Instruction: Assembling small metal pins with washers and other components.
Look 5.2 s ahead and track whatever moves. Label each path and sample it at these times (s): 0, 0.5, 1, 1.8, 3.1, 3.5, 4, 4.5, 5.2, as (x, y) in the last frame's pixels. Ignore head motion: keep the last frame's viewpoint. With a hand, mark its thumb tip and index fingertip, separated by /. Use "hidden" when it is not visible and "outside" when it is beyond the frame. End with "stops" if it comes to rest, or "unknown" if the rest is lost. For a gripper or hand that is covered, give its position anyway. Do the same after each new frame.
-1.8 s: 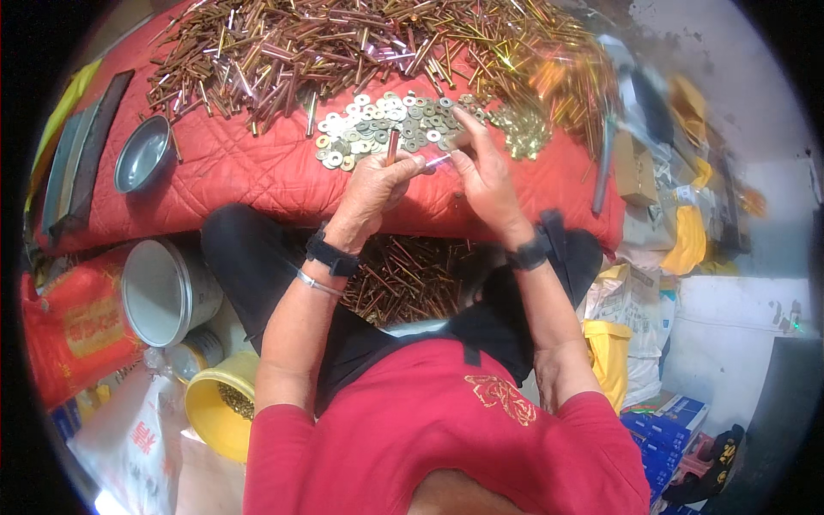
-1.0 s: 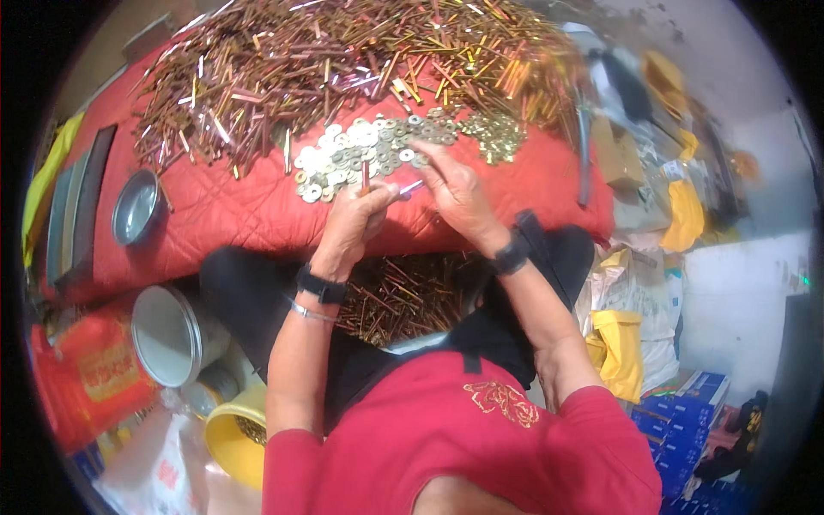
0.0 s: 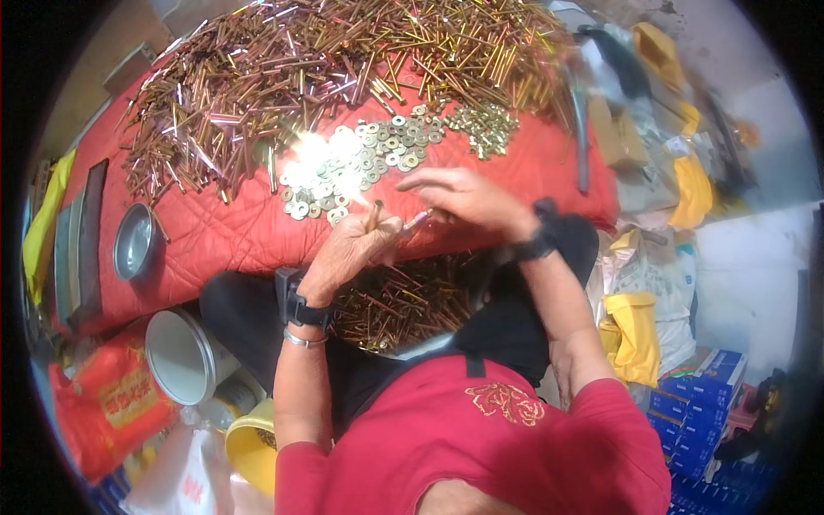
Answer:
copper-coloured metal sleeve: (373, 216) (416, 206) (409, 208) (362, 178) (403, 215) (376, 193) (331, 198) (374, 192) (400, 195)
brass-coloured bolt: hidden hidden (459, 155) (410, 154) (426, 215) (413, 202) hidden hidden hidden
left hand: (397, 228)/(398, 242) (407, 198)/(413, 168) (397, 200)/(404, 177) (362, 177)/(369, 168) (390, 215)/(392, 215) (364, 180)/(365, 180) (323, 177)/(338, 176) (374, 186)/(384, 185) (395, 195)/(398, 207)
right hand: (423, 197)/(405, 195) (470, 96)/(473, 89) (474, 149)/(478, 143) (425, 163)/(425, 163) (436, 210)/(418, 201) (408, 171)/(404, 161) (480, 143)/(475, 141) (477, 136)/(474, 133) (425, 176)/(418, 171)

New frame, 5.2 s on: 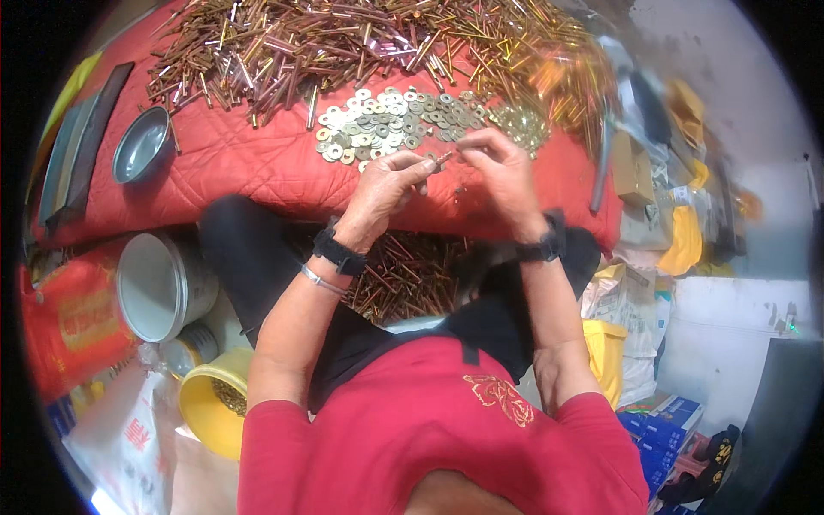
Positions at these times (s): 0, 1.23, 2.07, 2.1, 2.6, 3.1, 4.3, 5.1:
left hand: (432, 162)/(430, 174) (436, 170)/(435, 180) (438, 171)/(437, 182) (436, 170)/(436, 181) (435, 168)/(435, 179) (435, 175)/(435, 187) (378, 68)/(370, 41) (332, 69)/(344, 77)
right hand: (463, 153)/(458, 146) (457, 155)/(457, 174) (459, 148)/(456, 119) (460, 147)/(457, 118) (451, 156)/(451, 126) (457, 154)/(452, 131) (512, 100)/(517, 98) (496, 142)/(495, 140)

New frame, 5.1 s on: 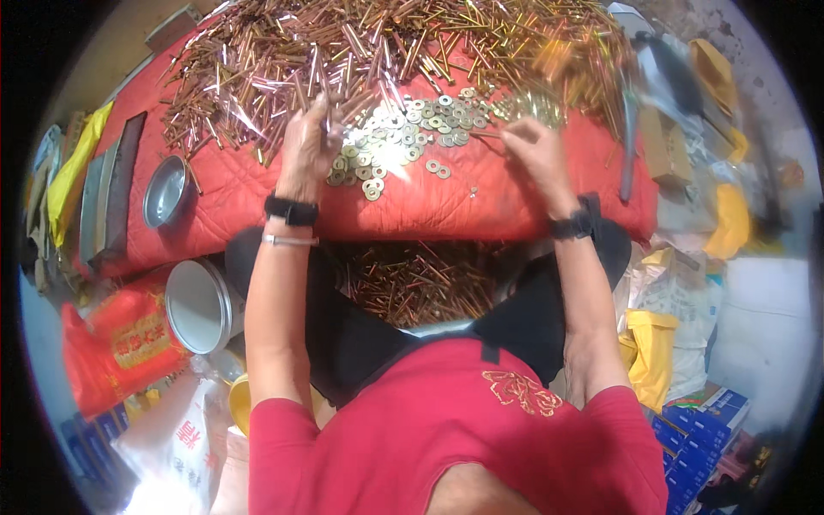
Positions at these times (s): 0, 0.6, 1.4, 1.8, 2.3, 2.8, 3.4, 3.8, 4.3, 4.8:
copper-coloured metal sleeve: (327, 113) (392, 154) (387, 150) (398, 152) (406, 157) (386, 173) (397, 167) (405, 139) (434, 170) (440, 177)
copper-coloured metal sleeve: (301, 99) (360, 136) (347, 148) (362, 144) (373, 146) (354, 150) (389, 169) (369, 142) (400, 151) (409, 155)
brass-coloured bolt: (487, 135) (464, 174) (456, 169) (435, 164) (432, 171) (395, 206) hidden hidden hidden hidden
flat metal washer: (443, 173) (449, 172) (449, 172) (433, 183) (414, 196) (396, 209) hidden hidden hidden hidden
left hand: (322, 95)/(337, 100) (384, 139)/(396, 138) (374, 145)/(377, 138) (383, 146)/(388, 138) (399, 154)/(402, 148) (370, 156)/(385, 154) (402, 169)/(406, 155) (392, 145)/(410, 152) (418, 167)/(431, 183) (427, 173)/(434, 192)
right hand: (505, 139)/(504, 136) (467, 176)/(461, 171) (460, 173)/(456, 169) (440, 168)/(432, 157) (433, 162)/(428, 147) (527, 131)/(523, 125) (501, 128)/(504, 122) (477, 141)/(467, 138) (457, 156)/(451, 148) (461, 162)/(460, 151)

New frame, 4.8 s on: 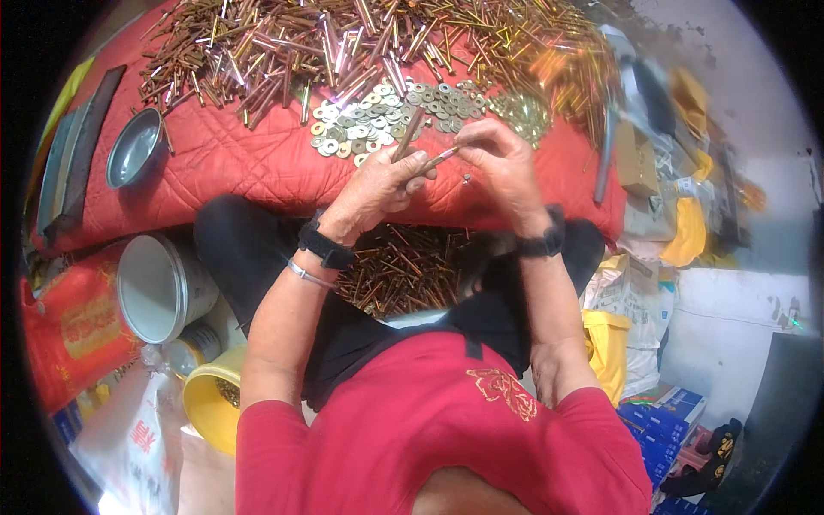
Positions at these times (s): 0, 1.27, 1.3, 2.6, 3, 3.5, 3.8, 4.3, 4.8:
copper-coloured metal sleeve: (408, 134) (411, 141) (411, 140) (408, 137) (411, 141) (414, 145) (412, 148) (366, 117) (471, 145)
left hand: (425, 154)/(428, 175) (427, 166)/(427, 182) (426, 163)/(426, 180) (423, 157)/(424, 177) (425, 160)/(426, 181) (427, 172)/(429, 189) (424, 165)/(437, 156) (374, 128)/(388, 141) (456, 151)/(459, 137)
right hand: (461, 147)/(462, 135) (461, 151)/(458, 162) (461, 145)/(456, 157) (457, 146)/(461, 157) (456, 148)/(458, 158) (458, 148)/(456, 163) (484, 81)/(493, 77) (487, 62)/(490, 56) (500, 81)/(502, 70)

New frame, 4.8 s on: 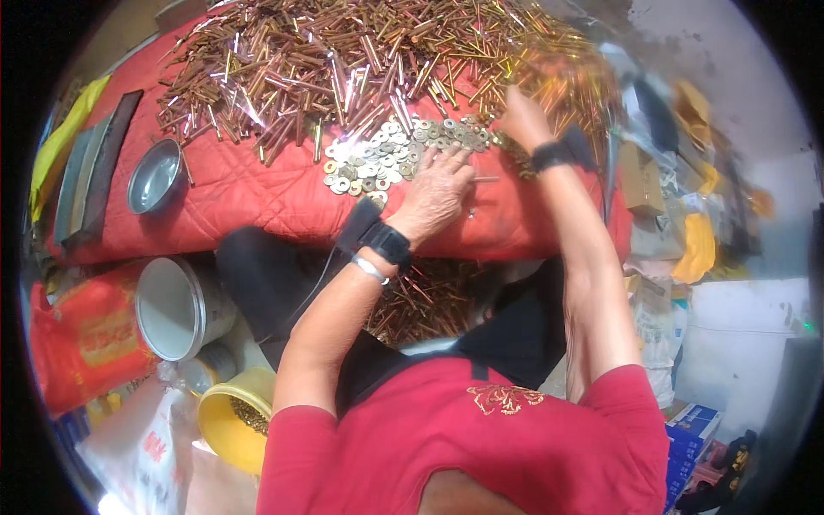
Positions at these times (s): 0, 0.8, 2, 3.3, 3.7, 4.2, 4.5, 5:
copper-coloured metal sleeve: (480, 179) (406, 152) (411, 173) (447, 212) (432, 201) (384, 168) (424, 192) (434, 207)
brass-coloured bolt: hidden (479, 195) (479, 191) (478, 216) (460, 212) hidden hidden hidden
flat metal washer: hidden (469, 190) (473, 190) (469, 216) hidden hidden hidden hidden
left hand: (466, 184)/(469, 171) (401, 165)/(417, 177) (409, 170)/(416, 164) (435, 207)/(440, 210) (443, 198)/(443, 199) (381, 158)/(396, 164) (427, 188)/(430, 190) (432, 200)/(436, 212)
right hand: (509, 112)/(510, 101) (482, 199)/(479, 191) (484, 192)/(484, 191) (477, 218)/(464, 211) (469, 166)/(458, 164) (448, 158)/(452, 152) (454, 178)/(448, 171) (465, 195)/(442, 167)

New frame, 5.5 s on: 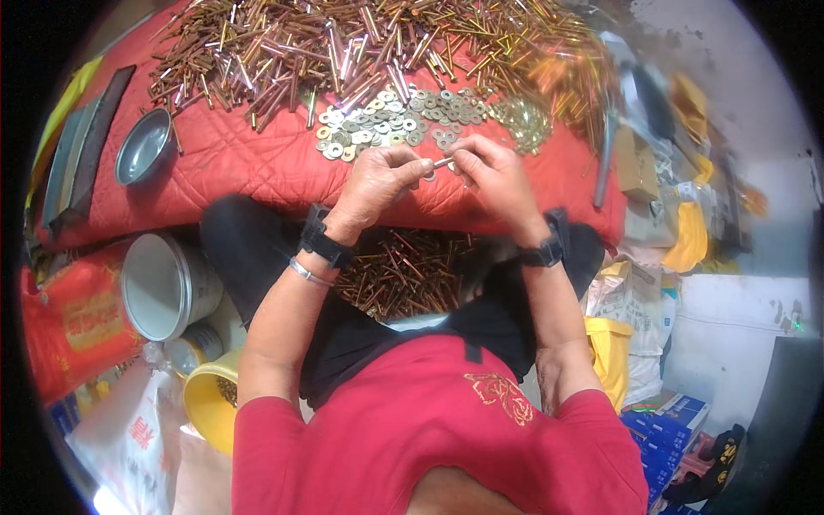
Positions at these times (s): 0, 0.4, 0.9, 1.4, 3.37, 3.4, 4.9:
left hand: (431, 162)/(429, 176) (428, 171)/(426, 177) (434, 172)/(427, 169) (435, 175)/(426, 174) (375, 100)/(369, 93) (369, 93)/(363, 85) (390, 131)/(393, 123)
right hand: (455, 159)/(450, 158) (456, 158)/(451, 158) (454, 146)/(450, 121) (453, 150)/(450, 119) (528, 99)/(529, 92) (529, 100)/(530, 92) (464, 161)/(457, 152)

